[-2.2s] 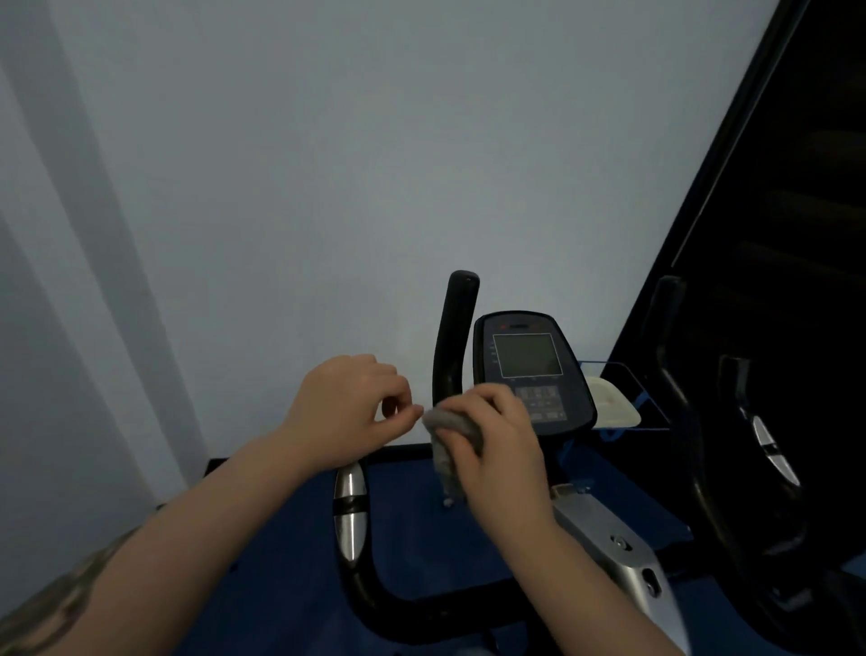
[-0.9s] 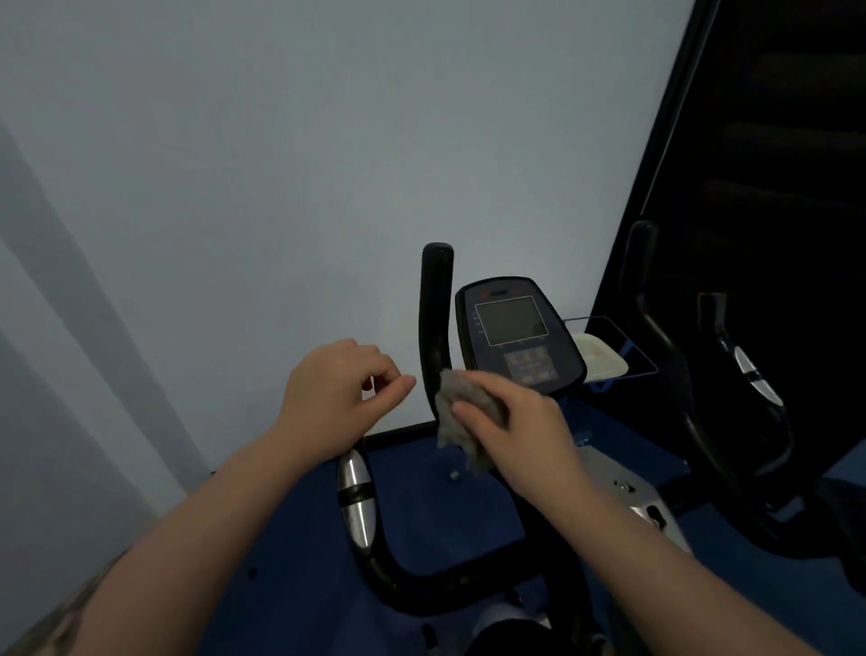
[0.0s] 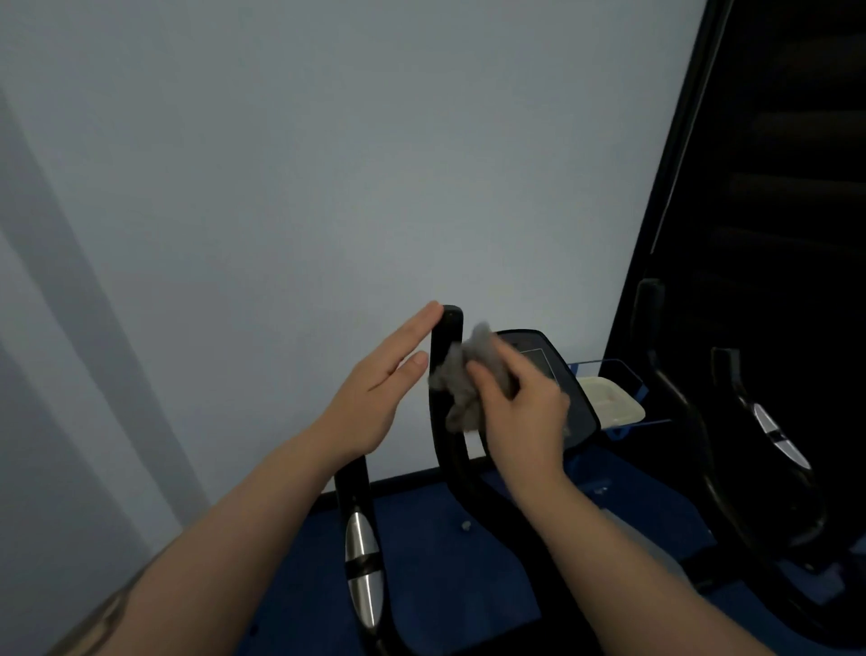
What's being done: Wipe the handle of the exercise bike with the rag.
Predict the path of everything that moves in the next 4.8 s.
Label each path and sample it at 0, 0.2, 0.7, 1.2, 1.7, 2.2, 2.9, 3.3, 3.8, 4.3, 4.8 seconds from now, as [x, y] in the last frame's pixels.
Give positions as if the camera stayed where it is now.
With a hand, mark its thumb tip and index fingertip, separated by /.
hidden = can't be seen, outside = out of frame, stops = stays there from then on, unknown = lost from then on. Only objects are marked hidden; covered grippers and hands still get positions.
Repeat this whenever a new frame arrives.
grey rag: [467, 377] [453, 383] [468, 359] [449, 372] [455, 438] [475, 433] [574, 567] [608, 590] [591, 598] [607, 589] [583, 577]
left hand: [423, 356]/[436, 312] [422, 355]/[434, 313] [422, 351]/[435, 310] [416, 349]/[432, 313] [405, 374]/[427, 346] [404, 399]/[425, 427] [475, 487]/[503, 476] [513, 528]/[523, 487] [542, 593]/[524, 517] stops
right hand: [470, 368]/[474, 331] [451, 380]/[452, 342] [474, 348]/[463, 327] [444, 361]/[448, 355] [455, 432]/[457, 448] [460, 436]/[469, 445] [555, 576]/[561, 579] [618, 614]/[590, 584] [606, 620]/[576, 596] [614, 579]/[598, 554] [589, 594]/[579, 589]

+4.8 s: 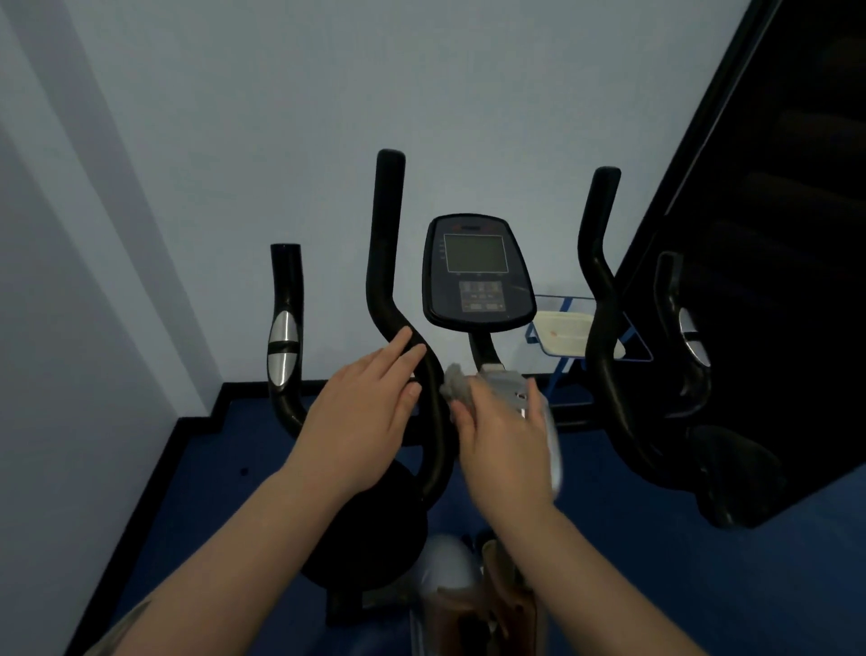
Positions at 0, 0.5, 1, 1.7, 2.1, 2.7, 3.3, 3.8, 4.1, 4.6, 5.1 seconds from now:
grey rag: [459, 388] [463, 393] [553, 409] [450, 495] [407, 507] [403, 466] [470, 389] [418, 378] [398, 418] [366, 414] [328, 415]
left hand: [416, 381]/[423, 338] [416, 382]/[423, 336] [397, 387]/[408, 351] [357, 415]/[376, 386] [334, 419]/[364, 403] [338, 452]/[372, 445] [376, 400]/[405, 385] [320, 423]/[350, 398] [282, 410]/[297, 386] [262, 336]/[289, 313] [282, 319]/[308, 284]
right hand: [458, 399]/[455, 398] [468, 401]/[465, 403] [555, 408]/[557, 385] [437, 504]/[441, 478] [397, 504]/[399, 473] [401, 455]/[396, 449] [481, 394]/[489, 358] [401, 388]/[404, 350] [404, 425]/[381, 386] [351, 407]/[348, 370] [333, 405]/[344, 385]

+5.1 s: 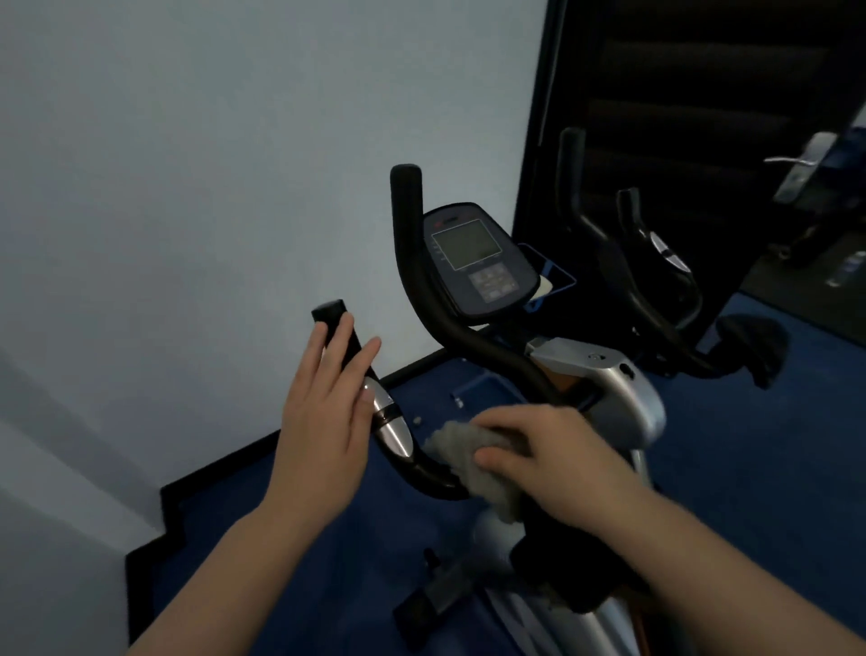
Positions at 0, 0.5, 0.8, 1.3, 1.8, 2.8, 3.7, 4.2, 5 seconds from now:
grey rag: [474, 460] [478, 459] [445, 472] [404, 445] [370, 406] [346, 367] [447, 492] [463, 484] [352, 387]
left hand: [361, 388]/[374, 338] [366, 385]/[376, 339] [349, 383]/[349, 322] [323, 355]/[332, 298] [304, 346]/[332, 297] [293, 339]/[324, 301] [391, 405]/[412, 412] [392, 406]/[413, 407] [306, 340]/[335, 302]
right hand: [476, 448]/[467, 424] [477, 433]/[475, 415] [462, 448]/[451, 431] [419, 412]/[425, 388] [376, 395]/[400, 350] [332, 350]/[345, 331] [424, 497]/[434, 466] [440, 492]/[445, 457] [338, 356]/[360, 360]

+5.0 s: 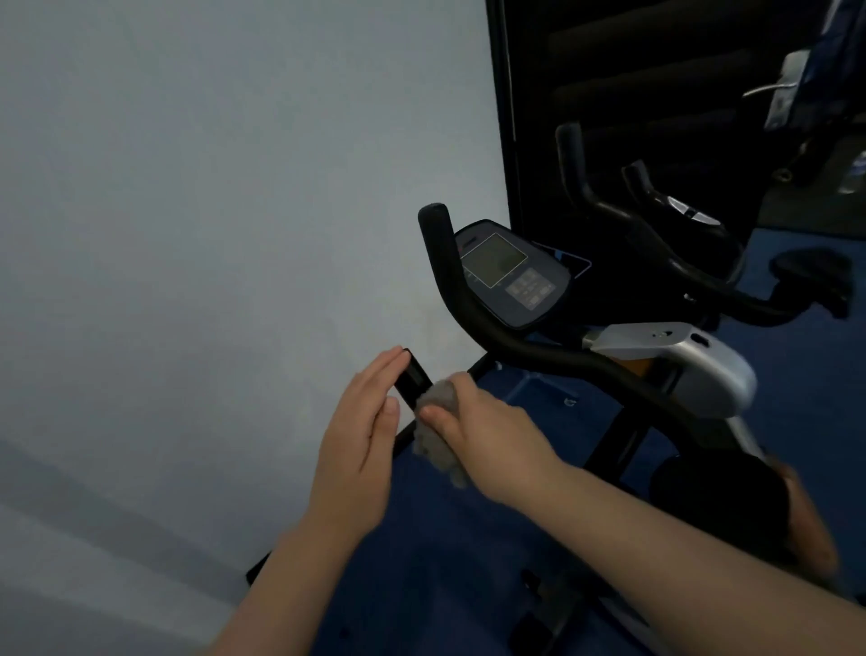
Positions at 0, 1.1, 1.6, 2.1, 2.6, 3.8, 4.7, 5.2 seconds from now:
grey rag: [438, 430] [426, 411] [435, 420] [579, 487] [558, 504] [497, 492] [409, 398] [407, 390]
left hand: [389, 397]/[403, 353] [386, 395]/[396, 352] [390, 394]/[399, 350] [469, 433]/[464, 378] [466, 436]/[472, 396] [442, 428]/[434, 376] [371, 386]/[391, 348] [371, 387]/[388, 348]
right hand: [419, 404]/[436, 402] [399, 391]/[411, 390] [396, 397]/[414, 396] [576, 524]/[557, 477] [525, 527]/[535, 489] [465, 448]/[468, 430] [420, 355]/[396, 352] [379, 362]/[399, 372]

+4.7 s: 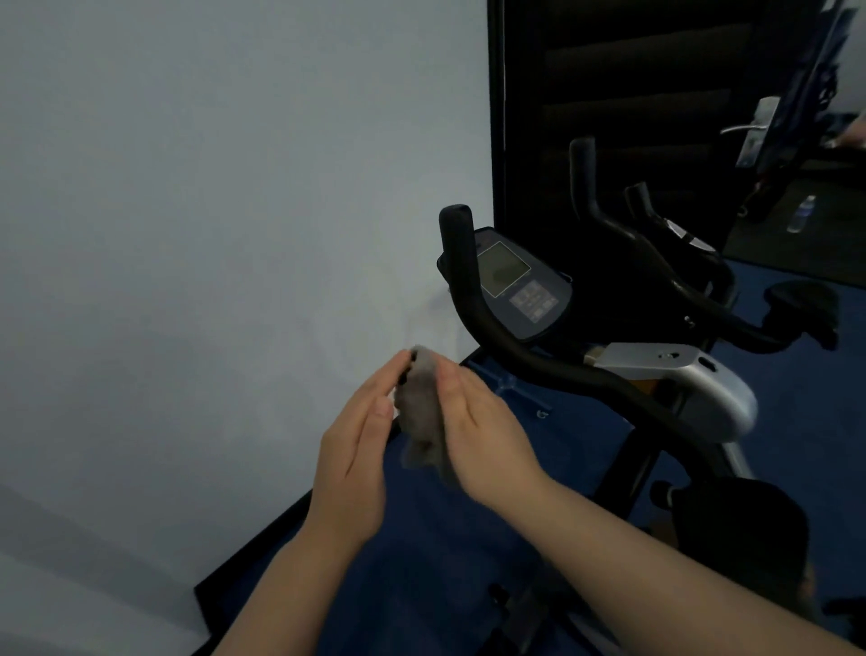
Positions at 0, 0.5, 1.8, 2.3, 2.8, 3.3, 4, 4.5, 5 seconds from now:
grey rag: [422, 411] [419, 402] [470, 457] [604, 503] [613, 441] [734, 537] [706, 503] [786, 430] [750, 497]
left hand: [386, 397]/[404, 355] [383, 397]/[401, 355] [418, 401]/[406, 355] [528, 469]/[508, 409] [569, 516]/[516, 446] [648, 600]/[599, 519] [724, 542]/[678, 478] [691, 523]/[670, 474] [685, 534]/[674, 493]
right hand: [439, 365]/[408, 359] [393, 370]/[409, 381] [430, 453]/[444, 432] [598, 547]/[579, 501] [591, 422]/[588, 425] [741, 569]/[701, 517] [725, 525]/[695, 493] [778, 415]/[758, 396] [730, 475]/[710, 484]

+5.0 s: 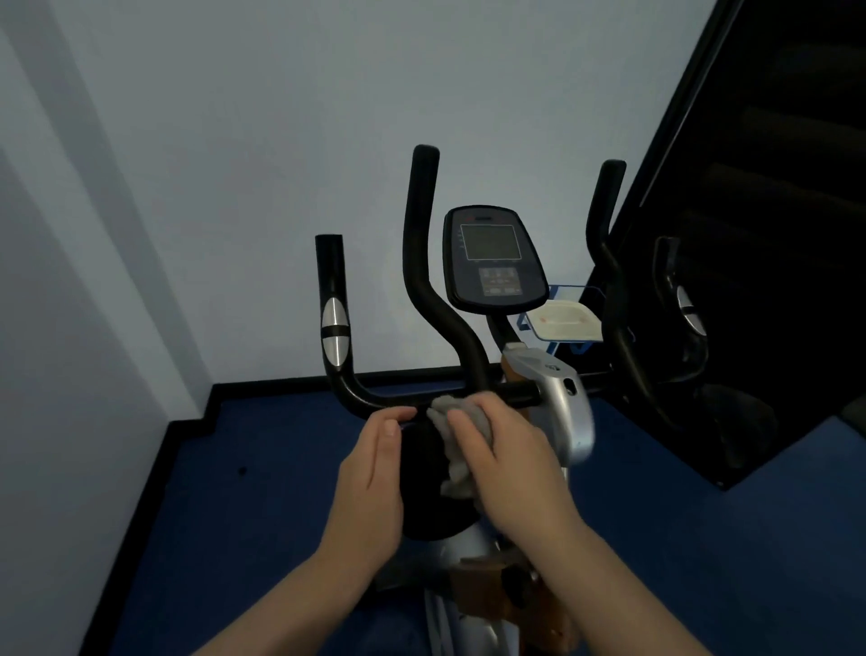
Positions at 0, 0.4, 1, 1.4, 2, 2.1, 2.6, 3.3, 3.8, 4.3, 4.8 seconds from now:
grey rag: [457, 437] [451, 443] [467, 432] [464, 434] [473, 489] [479, 471] [462, 442] [430, 437] [466, 457] [483, 496] [480, 438]
left hand: [389, 419]/[423, 411] [388, 419]/[421, 416] [392, 422]/[424, 422] [400, 418]/[430, 427] [398, 418]/[430, 434] [398, 419]/[430, 434] [395, 424]/[420, 429] [395, 449]/[396, 471] [423, 423]/[445, 417] [422, 411]/[460, 417] [404, 410]/[444, 415]
right hand: [450, 409]/[442, 414] [450, 382]/[458, 426] [472, 398]/[469, 399] [467, 406]/[471, 441] [512, 465]/[470, 499] [522, 453]/[477, 480] [485, 415]/[479, 459] [418, 403]/[437, 425] [480, 436]/[477, 448] [500, 511]/[480, 493] [462, 440]/[504, 418]

